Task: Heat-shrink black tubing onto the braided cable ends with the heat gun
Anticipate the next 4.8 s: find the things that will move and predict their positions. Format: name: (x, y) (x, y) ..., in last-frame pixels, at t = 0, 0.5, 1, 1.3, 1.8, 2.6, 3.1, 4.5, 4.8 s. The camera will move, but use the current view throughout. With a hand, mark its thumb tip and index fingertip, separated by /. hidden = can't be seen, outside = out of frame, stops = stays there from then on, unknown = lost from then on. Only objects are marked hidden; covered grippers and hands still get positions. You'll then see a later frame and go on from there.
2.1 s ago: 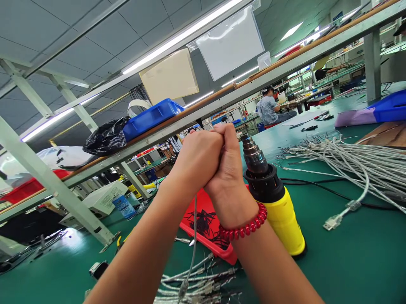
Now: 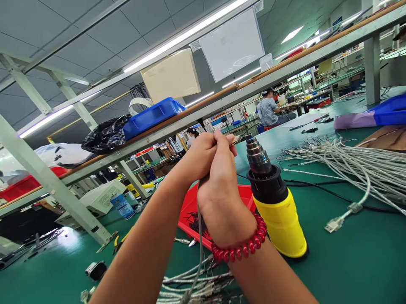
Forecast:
braided silver cable: (200, 228) (220, 151) (165, 240) (142, 256) (103, 299) outside outside outside outside
left hand: (237, 136)/(233, 157) (222, 148)/(216, 169) (145, 183)/(168, 178) (132, 192)/(142, 195) (104, 212)/(113, 231) (86, 234)/(98, 256) (83, 266)/(93, 286) (112, 216)/(126, 230) (109, 222)/(119, 238)
right hand: (215, 135)/(210, 138) (200, 144)/(195, 145) (128, 183)/(154, 209) (127, 190)/(144, 205) (106, 231)/(105, 202) (64, 249)/(84, 236) (69, 242)/(81, 256) (98, 203)/(110, 207) (96, 211)/(114, 206)

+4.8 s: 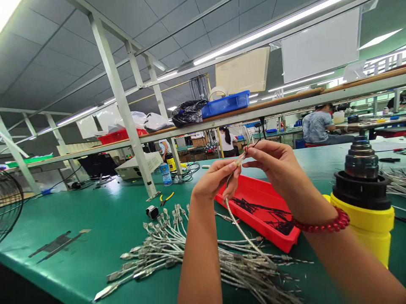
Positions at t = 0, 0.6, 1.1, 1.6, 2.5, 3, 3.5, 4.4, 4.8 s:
braided silver cable: hidden hidden hidden hidden hidden hidden hidden (230, 214) (233, 191)
left hand: (236, 164)/(236, 178) (240, 164)/(241, 178) (238, 167)/(242, 180) (238, 170)/(244, 184) (193, 138)/(205, 139) (206, 140)/(220, 146) (202, 141)/(213, 147) (255, 187)/(258, 214) unknown
right hand: (247, 151)/(249, 153) (238, 152)/(242, 162) (244, 141)/(235, 154) (243, 143)/(235, 162) unknown

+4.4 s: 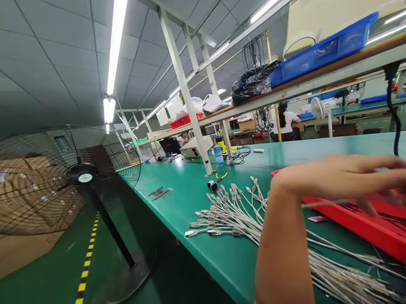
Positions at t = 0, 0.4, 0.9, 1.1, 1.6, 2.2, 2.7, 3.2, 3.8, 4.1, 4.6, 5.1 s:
braided silver cable: (330, 203) (345, 173) (373, 118) (343, 113) outside outside outside outside outside outside outside outside

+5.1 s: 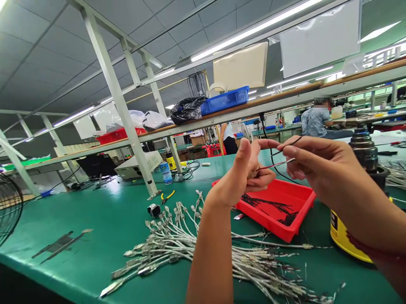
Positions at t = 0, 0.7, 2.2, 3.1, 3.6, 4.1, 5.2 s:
braided silver cable: (259, 170) (257, 171) (281, 212) (277, 214) (283, 211) stops
black heat-shrink tube: (288, 145) (267, 165) hidden (287, 147) (297, 139) hidden (305, 140)
left hand: (249, 135)/(287, 151) (244, 132)/(272, 142) (281, 141)/(300, 150) (281, 163)/(273, 169) (286, 137)/(276, 165) (282, 143)/(280, 160) (279, 137)/(271, 165)
right hand: (282, 153)/(283, 155) (250, 178)/(254, 174) (281, 151)/(277, 151) (274, 155)/(279, 163) (282, 150)/(286, 157) (289, 142)/(286, 149) (292, 144)/(291, 145)

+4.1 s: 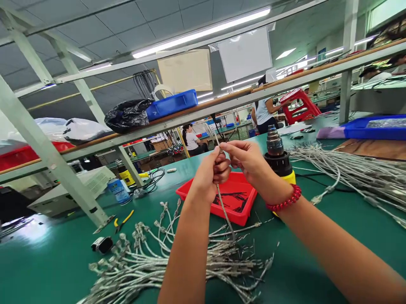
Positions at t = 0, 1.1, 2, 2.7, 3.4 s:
braided silver cable: (224, 209) (216, 213) (218, 214) (218, 215) (215, 216)
left hand: (219, 145)/(218, 161) (209, 142)/(208, 169) (213, 139)/(213, 169) (211, 139)/(213, 169) (207, 141)/(210, 169)

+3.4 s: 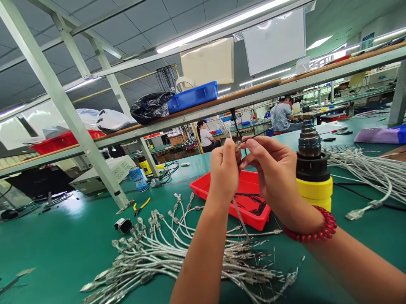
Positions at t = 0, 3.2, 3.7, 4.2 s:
braided silver cable: (240, 215) hidden hidden (179, 214)
black heat-shrink tube: (256, 136) hidden hidden (180, 125)

